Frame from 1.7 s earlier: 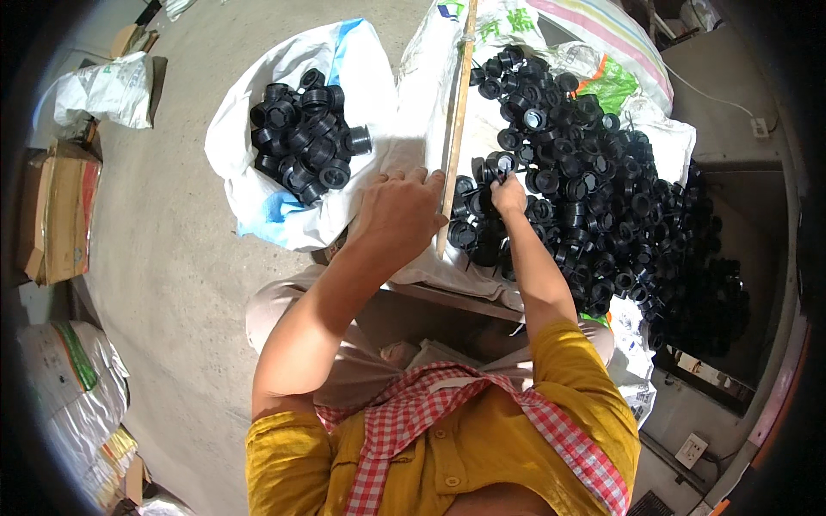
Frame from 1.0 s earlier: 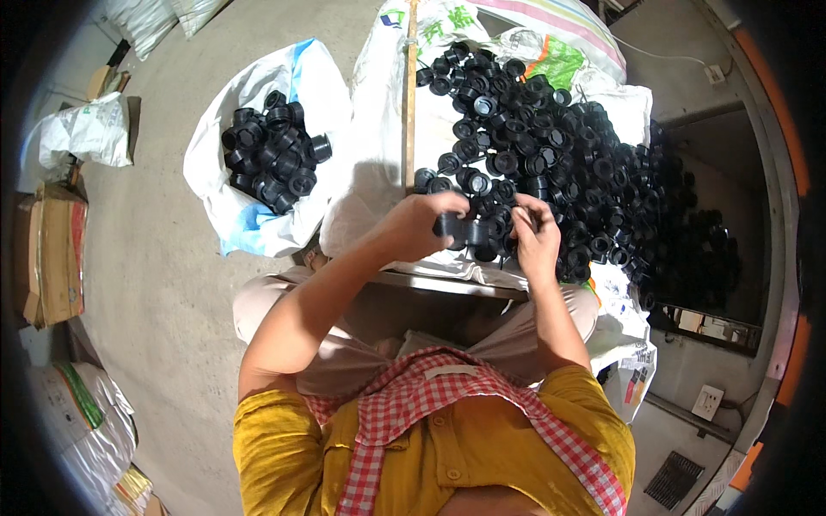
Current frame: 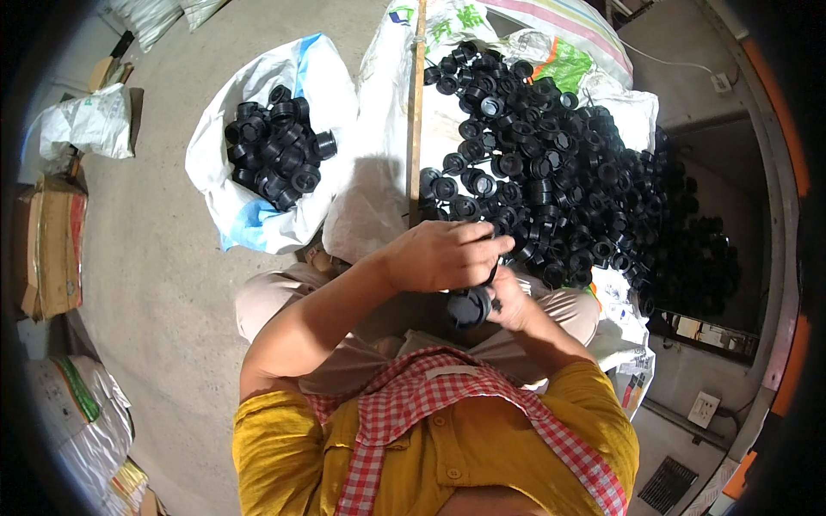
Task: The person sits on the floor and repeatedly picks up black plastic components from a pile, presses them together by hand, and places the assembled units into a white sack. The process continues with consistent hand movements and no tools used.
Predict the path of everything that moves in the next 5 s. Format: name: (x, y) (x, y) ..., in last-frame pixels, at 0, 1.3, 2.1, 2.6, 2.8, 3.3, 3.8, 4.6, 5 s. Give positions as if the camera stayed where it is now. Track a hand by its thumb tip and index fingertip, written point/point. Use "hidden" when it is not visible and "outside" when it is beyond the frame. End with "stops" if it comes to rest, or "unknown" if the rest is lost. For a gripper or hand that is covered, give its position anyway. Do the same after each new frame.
black plastic cap: (469, 307) (464, 240) hidden hidden hidden hidden hidden hidden hidden
black plastic cap: hidden hidden hidden (455, 219) (449, 213) (454, 252) (438, 187) hidden hidden
black plastic cap: hidden hidden hidden (482, 202) (489, 206) (499, 275) (505, 360) (443, 203) hidden
bunch of black plastic sprues: (496, 304) (513, 224) (503, 237) (497, 245) (525, 228) (499, 256) (500, 303) (461, 187) (460, 176)
left hand: (477, 263)/(488, 259) (476, 233)/(475, 202) (405, 185)/(397, 134) (458, 233)/(456, 176) (457, 223)/(457, 196) (450, 255)/(445, 239) (429, 192)/(432, 177) (436, 224)/(447, 208) (342, 156)/(337, 98)
right hand: (473, 257)/(469, 262) (482, 207)/(493, 215) (446, 207)/(458, 216) (485, 219)/(486, 215) (499, 220)/(501, 213) (482, 242)/(486, 244) (507, 297)/(497, 309) (449, 185)/(459, 183) (454, 187)/(465, 173)

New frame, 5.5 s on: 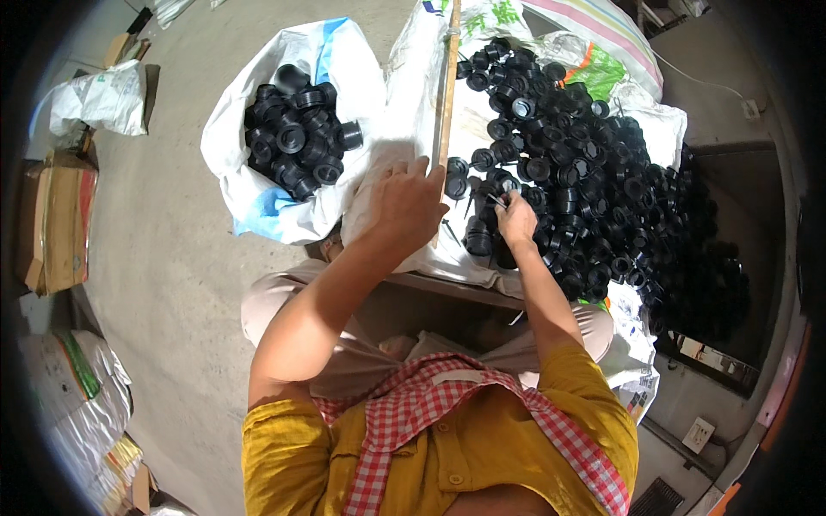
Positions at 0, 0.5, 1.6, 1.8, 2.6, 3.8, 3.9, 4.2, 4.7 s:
black plastic cap: hidden (491, 218) (482, 248) (496, 269) hidden hidden hidden hidden hidden
black plastic cap: hidden (514, 231) hidden hidden (478, 249) (492, 252) (494, 253) (380, 145) hidden
bunch of black plastic sprues: (501, 200) (551, 229) (533, 263) (540, 269) (531, 266) (532, 228) (532, 226) (632, 275) hidden
left hand: (441, 211)/(435, 171) (491, 247)/(500, 200) (469, 257)/(481, 241) (493, 263)/(512, 258) (483, 262)/(495, 198) (481, 269)/(487, 252) (477, 274)/(484, 257) (397, 166)/(375, 134) (374, 146)/(361, 101)
right hand: (498, 205)/(506, 200) (527, 230)/(532, 229) (508, 264)/(514, 250) (527, 262)/(524, 268) (502, 277)/(511, 275) (511, 219)/(515, 230) (506, 218)/(511, 228) (621, 268)/(623, 272) (621, 371)/(626, 370)

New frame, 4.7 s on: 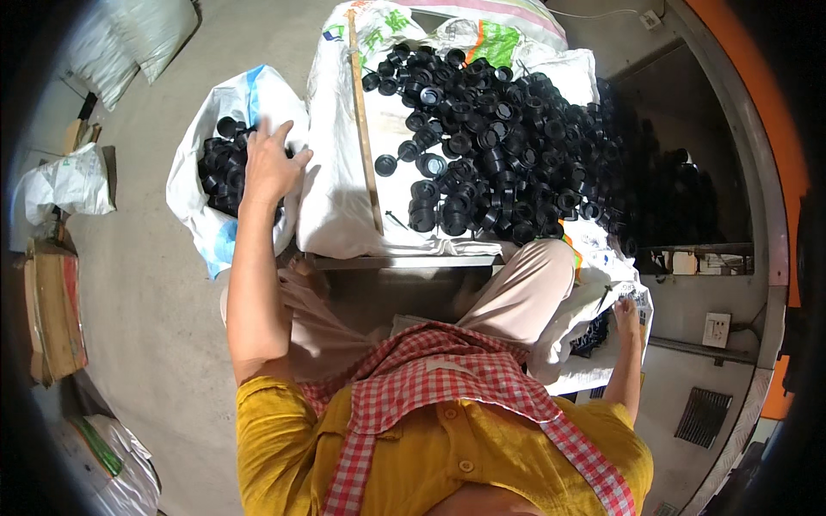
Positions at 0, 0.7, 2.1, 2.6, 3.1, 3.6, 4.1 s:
black plastic cap: (422, 218) (422, 218) (419, 183) (431, 202) (436, 216) (447, 250) (438, 255)
black plastic cap: (453, 221) (453, 221) (452, 195) (457, 209) (457, 216) (472, 273) (463, 256)
left hand: (300, 155)/(282, 124) (338, 180)/(333, 148) (419, 197)/(415, 160) (436, 216)/(437, 185) (425, 229)/(438, 193) (436, 261)/(458, 230) (428, 257)/(442, 215)
right hand: (611, 302)/(616, 300) (597, 245)/(600, 240) (444, 206)/(436, 154) (450, 225)/(453, 200) (445, 225)/(445, 207) (455, 258)/(446, 251) (453, 256)/(457, 241)

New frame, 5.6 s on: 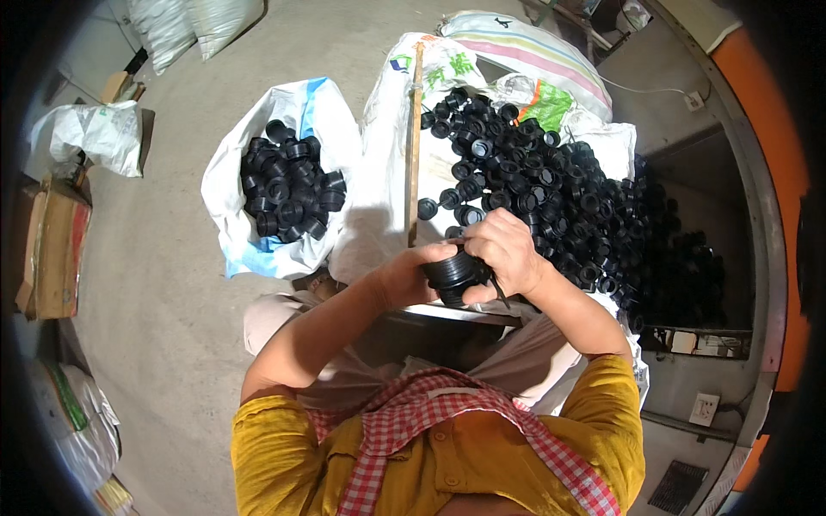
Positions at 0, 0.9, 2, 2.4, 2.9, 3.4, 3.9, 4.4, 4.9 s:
black plastic cap: hidden hidden hidden hidden hidden (478, 239) (478, 268) (477, 315) (465, 262)
bunch of black plastic sprues: (497, 286) (496, 278) (507, 255) (555, 335) hidden hidden hidden hidden hidden
bunch of black plastic sprues: hidden hidden hidden hidden hidden hidden (482, 242) (492, 283) (514, 247)
left hand: (453, 300)/(472, 261) (462, 253)/(463, 246) (461, 284)/(467, 255) (425, 249)/(434, 241) (392, 226)/(395, 179) (418, 253)/(426, 216) (445, 251)/(441, 200) (458, 289)/(464, 278) (465, 258)/(472, 242)
right hand: (459, 297)/(479, 251) (476, 250)/(482, 266) (490, 228)/(484, 257) (551, 309)/(551, 335) (612, 405)/(633, 391) (471, 255)/(493, 230) (470, 239)/(474, 237) (472, 299)/(475, 292) (492, 249)/(499, 249)

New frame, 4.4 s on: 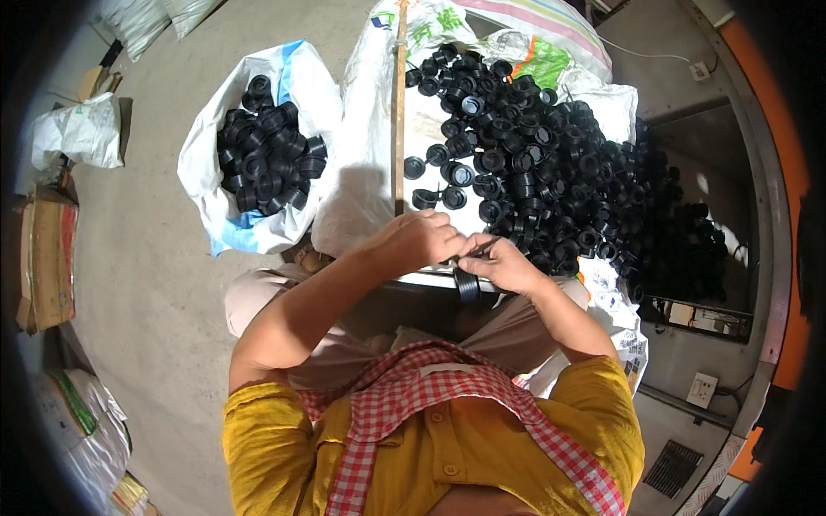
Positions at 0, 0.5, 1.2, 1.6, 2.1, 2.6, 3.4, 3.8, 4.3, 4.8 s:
black plastic cap: (467, 284) (452, 228) hidden hidden hidden hidden hidden hidden hidden hidden
black plastic cap: (425, 199) (425, 199) (425, 199) (418, 204) (431, 229) (393, 156) hidden hidden hidden hidden
black plastic cap: (453, 197) (453, 197) (453, 197) (462, 220) (479, 263) (503, 333) hidden hidden hidden hidden
black plastic cap: hidden hidden hidden hidden hidden hidden hidden hidden (442, 228) (376, 129)
black plastic cap: hidden hidden hidden hidden hidden hidden hidden hidden (478, 230) (495, 315)
bunch of black plastic sprues: (483, 249) (505, 211) (459, 212) (444, 212) (485, 247) (491, 292) (494, 202) (482, 187) (489, 240) (509, 273)
left hand: (445, 257)/(452, 245) (451, 224)/(459, 206) (357, 163)/(344, 103) (404, 201)/(395, 154) (437, 233)/(444, 204) (404, 165)/(406, 157) (353, 166)/(362, 122) (395, 199)/(393, 148) (449, 235)/(443, 222) (399, 144)/(408, 135)
right hand: (462, 267)/(464, 260) (482, 213)/(489, 214) (458, 188)/(460, 189) (445, 211)/(435, 207) (461, 236)/(458, 211) (485, 268)/(489, 296) (482, 199)/(482, 193) (474, 184)/(471, 182) (463, 241)/(467, 226) (527, 281)/(505, 287)

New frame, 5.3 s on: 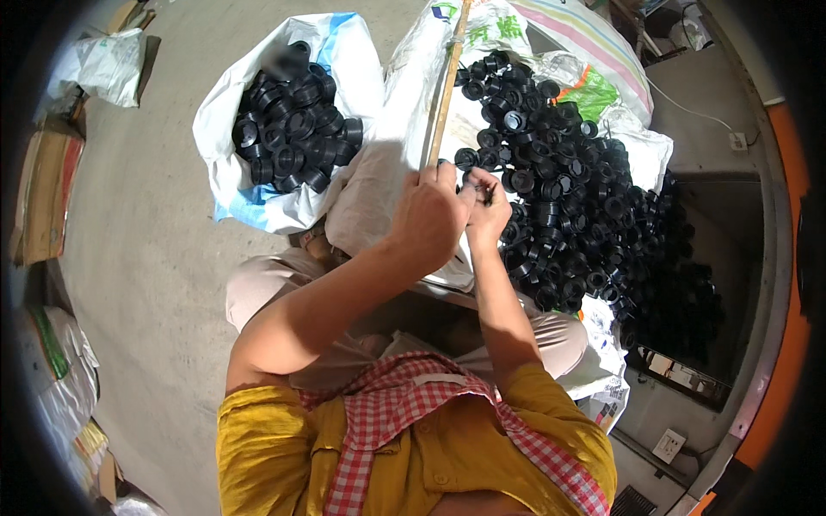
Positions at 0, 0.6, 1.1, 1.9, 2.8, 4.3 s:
black plastic cap: hidden (465, 194) (469, 229) (484, 247) hidden hidden
black plastic cap: hidden hidden (489, 223) (527, 373) hidden hidden
black plastic cap: hidden hidden hidden (467, 160) (467, 160) (467, 268)
bunch of black plastic sprues: (488, 193) (473, 211) (513, 275) (530, 331) hidden (522, 281)
left hand: (460, 218)/(470, 186) (442, 188)/(435, 133) (478, 239)/(482, 222) (492, 257)/(501, 228) (406, 179)/(415, 115) (481, 276)/(487, 223)
right hand: (478, 188)/(479, 173) (477, 217)/(473, 207) (510, 263)/(518, 244) (536, 336)/(518, 337) (466, 174)/(476, 164) (492, 280)/(501, 251)

